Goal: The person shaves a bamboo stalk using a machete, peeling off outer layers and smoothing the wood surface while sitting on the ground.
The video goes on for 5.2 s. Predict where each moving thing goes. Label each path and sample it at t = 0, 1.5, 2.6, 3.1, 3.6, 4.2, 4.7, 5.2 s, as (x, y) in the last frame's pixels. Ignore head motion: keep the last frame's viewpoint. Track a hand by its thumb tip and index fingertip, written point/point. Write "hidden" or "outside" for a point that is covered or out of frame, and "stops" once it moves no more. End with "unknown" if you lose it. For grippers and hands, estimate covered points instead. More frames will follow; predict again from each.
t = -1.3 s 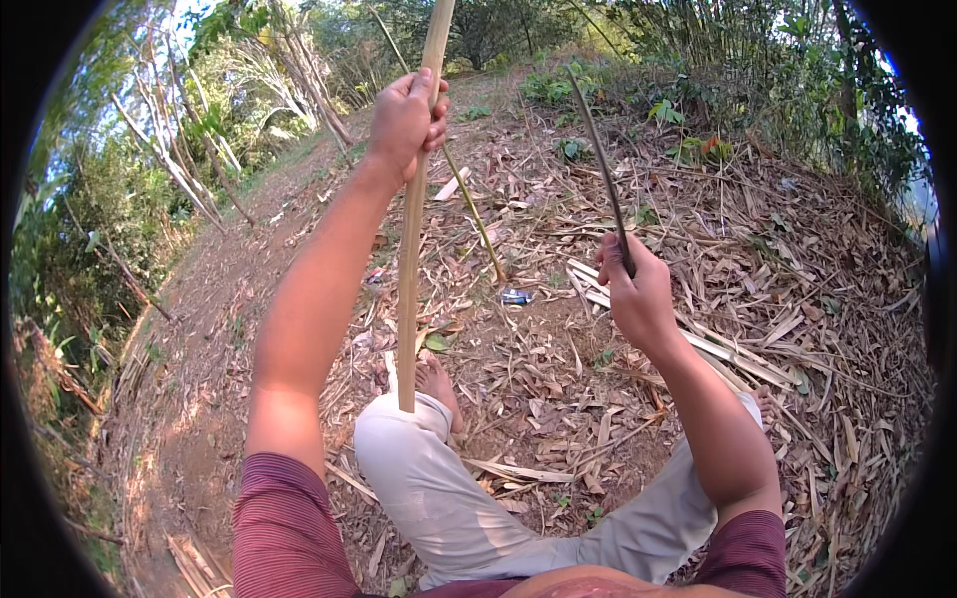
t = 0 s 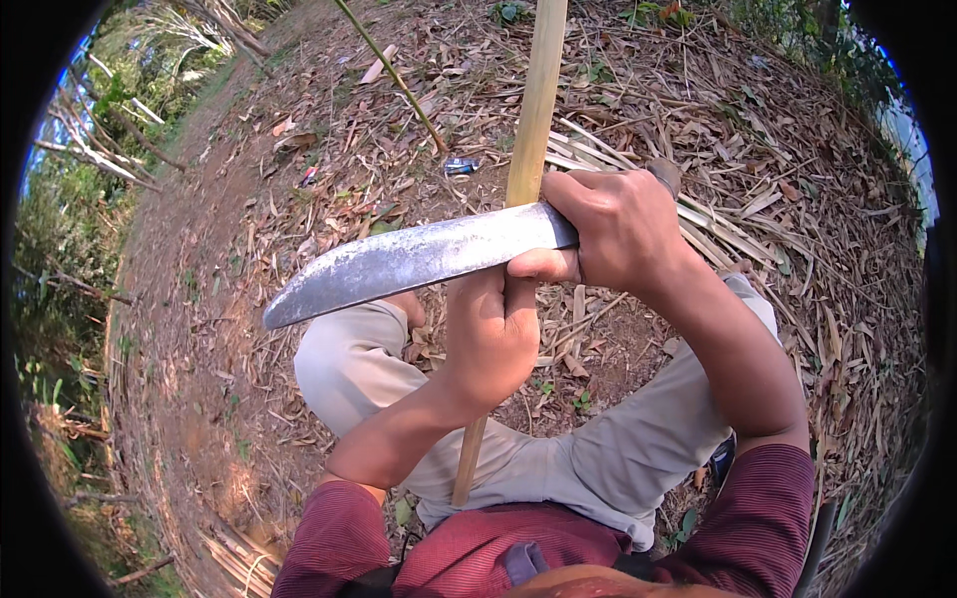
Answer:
long split bamboo strip: (525, 176) (524, 185) (523, 137) (522, 179) (515, 186) (523, 226) (490, 192) (299, 88)
machete with wooden handle: (471, 244) (461, 249) (478, 188) (506, 110) (472, 253) (745, 30) (634, 90) (552, 197)
left hand: (520, 257)/(531, 263) (506, 251)/(528, 295) (475, 186)/(518, 231) (503, 212)/(528, 257) (506, 260)/(517, 255) (515, 274)/(543, 288) (480, 222)/(511, 204) (337, 108)/(357, 86)
right hand: (507, 277)/(567, 208) (501, 288)/(567, 236) (508, 233)/(583, 203) (548, 159)/(616, 161) (507, 286)/(575, 234) (750, 50)/(748, 123) (633, 119)/(633, 198) (505, 244)/(518, 247)

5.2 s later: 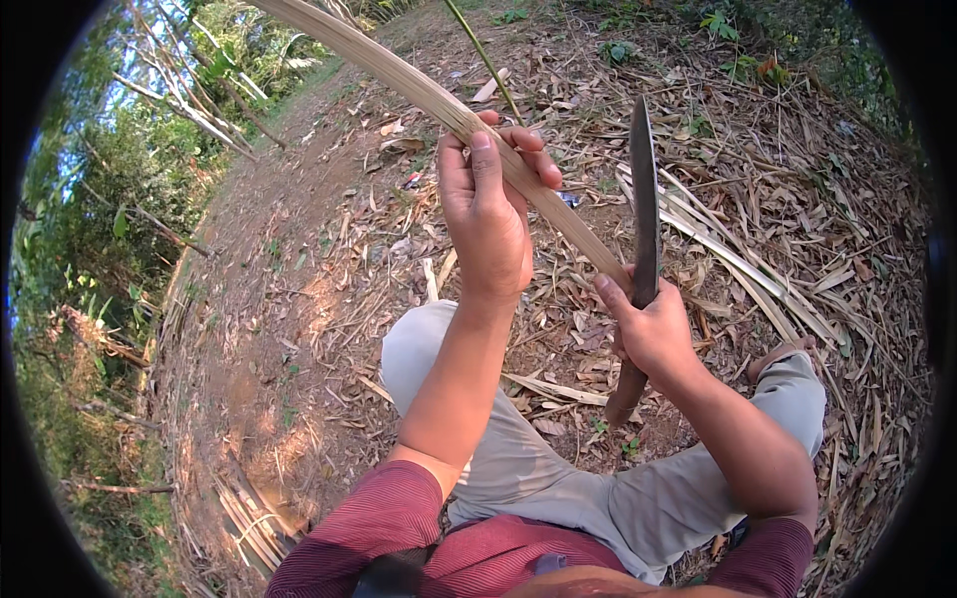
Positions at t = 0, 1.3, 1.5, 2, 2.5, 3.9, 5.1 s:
long split bamboo strip: (441, 105) (632, 179) (641, 213) (639, 246) (619, 233) (669, 151) (539, 180)
machete with wooden handle: (646, 247) (598, 219) (593, 260) (658, 184) (727, 157) (723, 155) (576, 241)
left hand: (480, 133)/(497, 116) (608, 244)/(622, 257) (629, 277)/(638, 291) (641, 282)/(649, 302) (613, 267)/(638, 276) (702, 453)/(735, 445) (422, 25)/(512, 43)
right hand: (599, 281)/(608, 287) (614, 272)/(675, 251) (614, 295)/(673, 267) (675, 222)/(731, 214) (737, 168)/(722, 240) (664, 198)/(677, 202) (586, 301)/(599, 289)

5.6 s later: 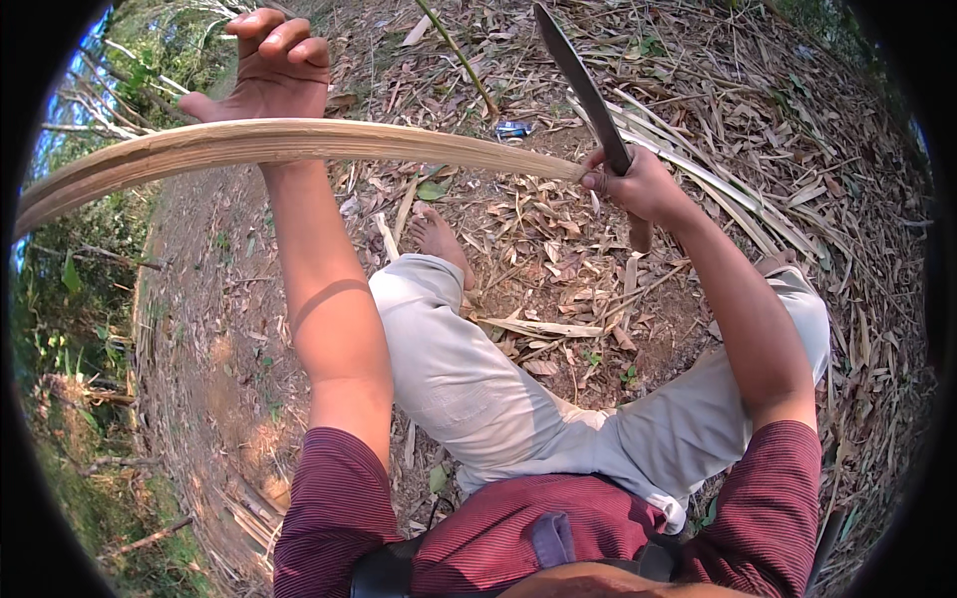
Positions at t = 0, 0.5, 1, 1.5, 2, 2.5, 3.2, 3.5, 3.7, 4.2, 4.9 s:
long split bamboo strip: (284, 139) (287, 112) (395, 107) (459, 219) (486, 258) (484, 340) (481, 339) (468, 334) (470, 333) (460, 325) (218, 145)
machete with wooden handle: (601, 120) (589, 134) (580, 213) (550, 225) (543, 245) (536, 269) (513, 300) (504, 310) (608, 255) (621, 269) (600, 270)
left hand: (183, 90)/(230, 36) (42, 222)/(144, 115) unknown
right hand: (579, 184)/(588, 176) (562, 164)/(571, 173) (571, 236)/(563, 223) (579, 297)/(586, 287) (567, 291)/(572, 288) (569, 331)/(571, 324) (564, 329)/(570, 321) (566, 319)/(573, 314) (604, 285)/(609, 291) (621, 292)/(621, 306) (595, 257)/(605, 226)

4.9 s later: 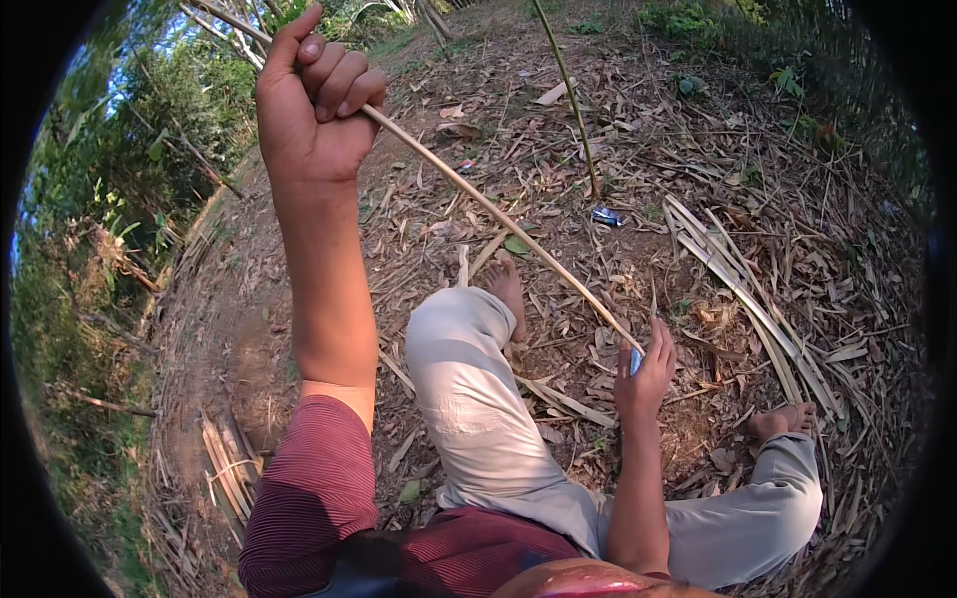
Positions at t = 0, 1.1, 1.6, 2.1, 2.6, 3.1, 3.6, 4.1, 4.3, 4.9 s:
long split bamboo strip: (392, 127) (509, 110) (587, 173) (612, 219) (646, 230) (678, 267) (674, 278) stops
machete with wooden handle: (636, 362) (638, 378) (637, 384) (700, 294) (654, 213) (637, 303) (623, 323) (619, 326) (629, 315) (626, 318)
left hand: (306, 13)/(292, 64) outside (605, 133)/(622, 120) (616, 222)/(643, 214) (636, 246)/(666, 252) (677, 298)/(686, 285) (678, 306)/(687, 316) (680, 319)/(681, 318) (678, 324)/(679, 328) (645, 355)/(665, 339)
right hand: (635, 349)/(654, 325) (621, 402)/(631, 403) (624, 410)/(645, 407) (699, 305)/(691, 292) (694, 267)/(710, 238) (660, 334)/(707, 299) (638, 343)/(695, 308) (639, 346)/(693, 317) (644, 337)/(704, 307) (632, 349)/(689, 312)

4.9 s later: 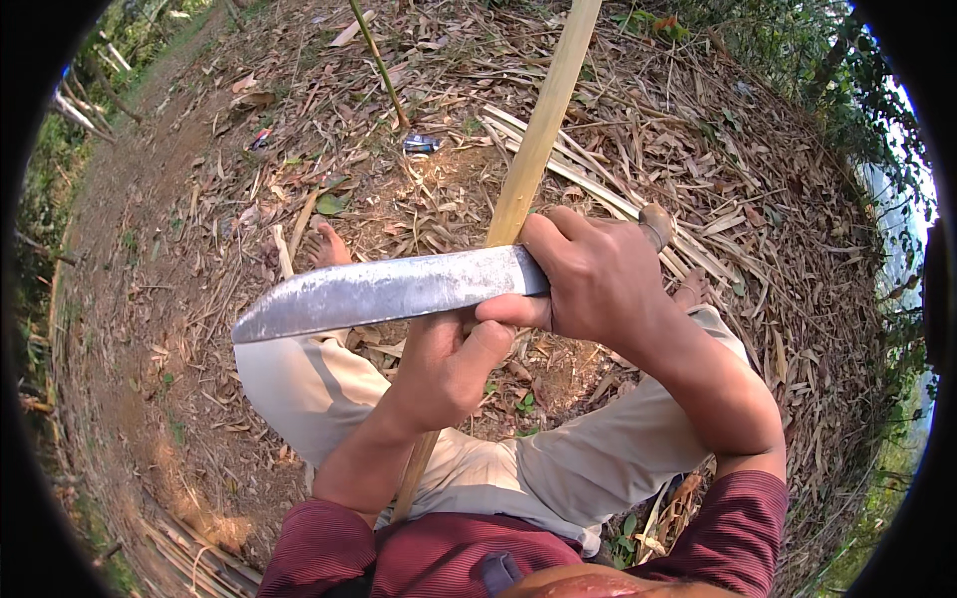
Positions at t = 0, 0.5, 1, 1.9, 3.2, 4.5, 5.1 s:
long split bamboo strip: (510, 217) (493, 197) (509, 185) (501, 147) (488, 187) (524, 184) (536, 234)
machete with wooden handle: (461, 280) (483, 243) (480, 235) (687, 73) (649, 56) (470, 239) (753, 76)
left hand: (500, 324)/(521, 295) (488, 276)/(500, 278) (490, 265)/(502, 289) (475, 137)/(495, 185) (462, 185)/(488, 241) (496, 256)/(507, 310) (510, 280)/(529, 323)
right hand: (481, 319)/(542, 245) (516, 267)/(575, 201) (499, 268)/(569, 208) (699, 95)/(663, 162) (659, 69)/(656, 149) (491, 283)/(563, 231) (760, 96)/(729, 143)

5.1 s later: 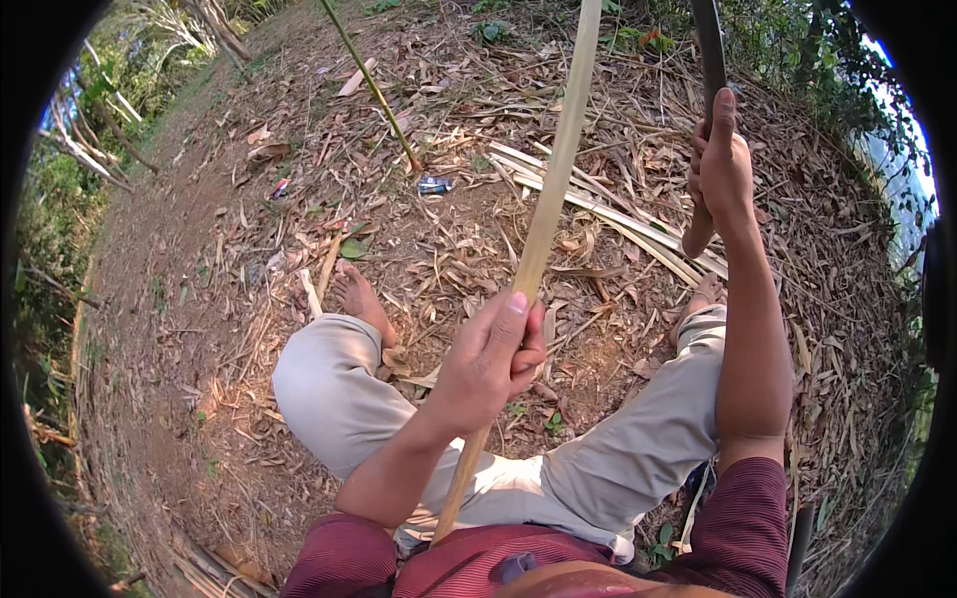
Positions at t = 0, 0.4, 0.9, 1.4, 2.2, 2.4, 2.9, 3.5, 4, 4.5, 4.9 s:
long split bamboo strip: (535, 254) (454, 199) (521, 233) (537, 203) (528, 193) (546, 231) (409, 148) (462, 227) (465, 227) (516, 189) (488, 273)
machete with wooden handle: (715, 78) (535, 142) (510, 190) (502, 245) (529, 228) (678, 97) (620, 200) (623, 167) (622, 124) (507, 207) (512, 185)
left hand: (517, 294)/(539, 332) (465, 129)/(507, 143) (515, 198)/(545, 235) (517, 256)/(528, 290) (525, 282)/(529, 292) (538, 270)/(555, 288) (411, 105)/(438, 116) (465, 183)/(486, 186) (472, 175)/(493, 176) (530, 229)/(537, 221) (507, 185)/(524, 217)
right hand: (723, 96)/(705, 146) (583, 201)/(615, 163) (541, 230)/(586, 185) (505, 279)/(571, 226) (532, 259)/(596, 209) (686, 103)/(695, 170) (632, 234)/(643, 241) (638, 178)/(641, 185) (626, 147)/(619, 163) (555, 238)/(557, 194) (568, 219)/(580, 187)

